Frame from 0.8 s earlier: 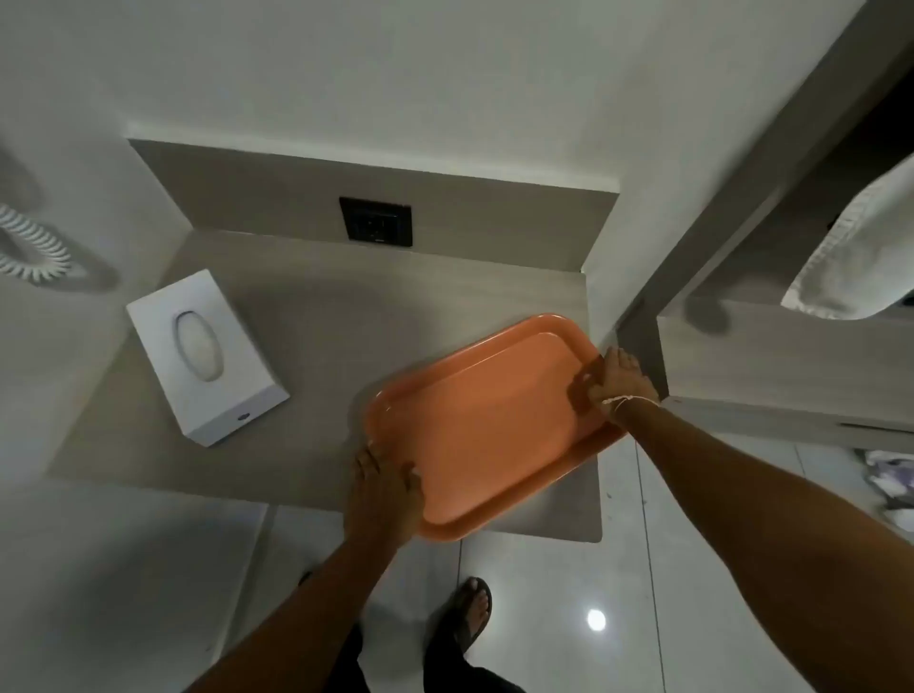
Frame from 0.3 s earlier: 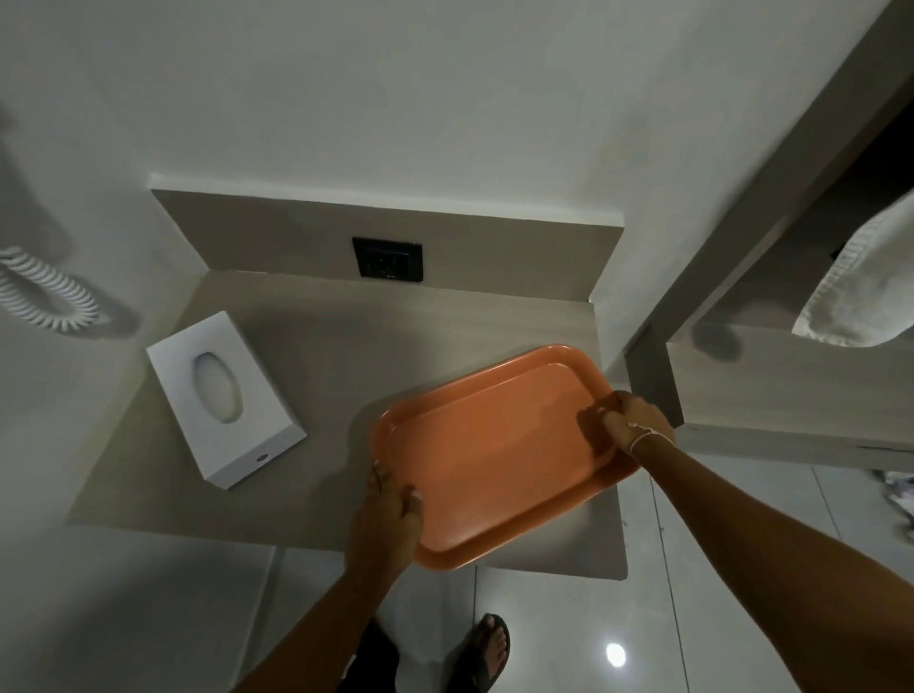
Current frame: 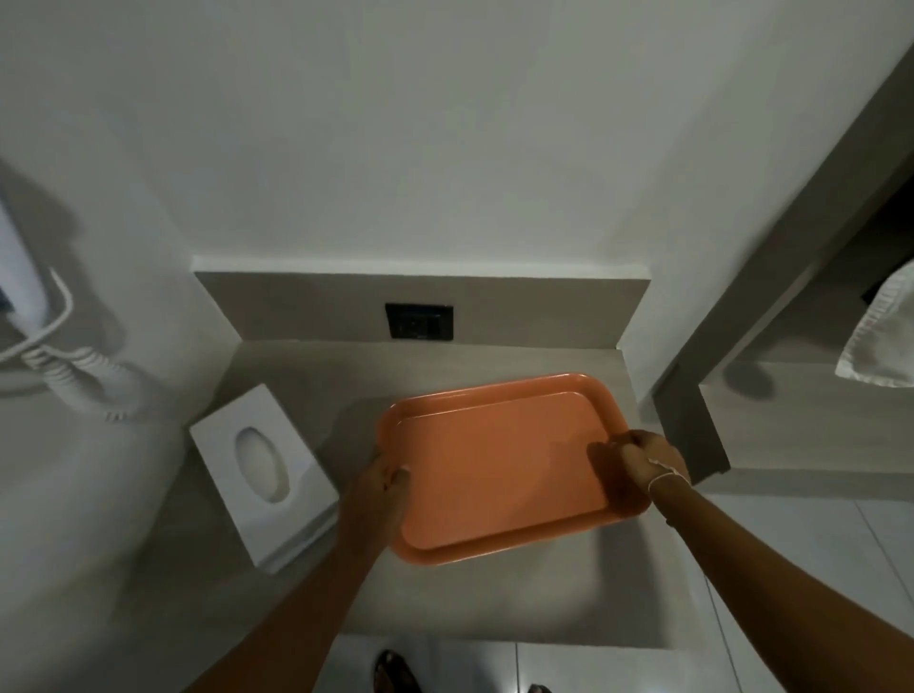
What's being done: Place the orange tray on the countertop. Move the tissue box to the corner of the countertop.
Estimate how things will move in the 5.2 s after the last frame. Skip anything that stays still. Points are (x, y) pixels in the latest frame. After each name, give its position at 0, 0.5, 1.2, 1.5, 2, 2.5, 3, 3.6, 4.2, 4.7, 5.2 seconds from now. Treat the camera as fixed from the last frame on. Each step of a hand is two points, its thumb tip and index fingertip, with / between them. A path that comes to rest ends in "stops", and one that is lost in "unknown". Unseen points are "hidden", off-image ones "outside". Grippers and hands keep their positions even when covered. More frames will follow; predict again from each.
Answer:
orange plastic tray: (508, 466) (460, 416) (450, 409) (450, 407) (459, 398) stops
white tissue box: (266, 473) (266, 473) (266, 473) (266, 473) (266, 473) (266, 473) (268, 472) (257, 465) (236, 393) (226, 388) (200, 391)
left hand: (404, 466)/(403, 461) (371, 390)/(369, 393) (400, 430)/(379, 401) (424, 504)/(399, 456) (426, 488)/(408, 443) (322, 460)/(294, 424) (256, 508)/(218, 485) (247, 504)/(214, 479) (202, 421)/(198, 391) (208, 418)/(199, 388) (227, 548)/(209, 522)
right hand: (614, 441)/(612, 443) (553, 414)/(556, 416) (509, 440)/(544, 406) (484, 501)/(504, 453) (493, 485)/(511, 440) (381, 459)/(389, 408) (285, 478)/(280, 434) (289, 471)/(285, 427) (256, 424)/(275, 380) (246, 422)/(267, 380) (262, 488)/(251, 449)

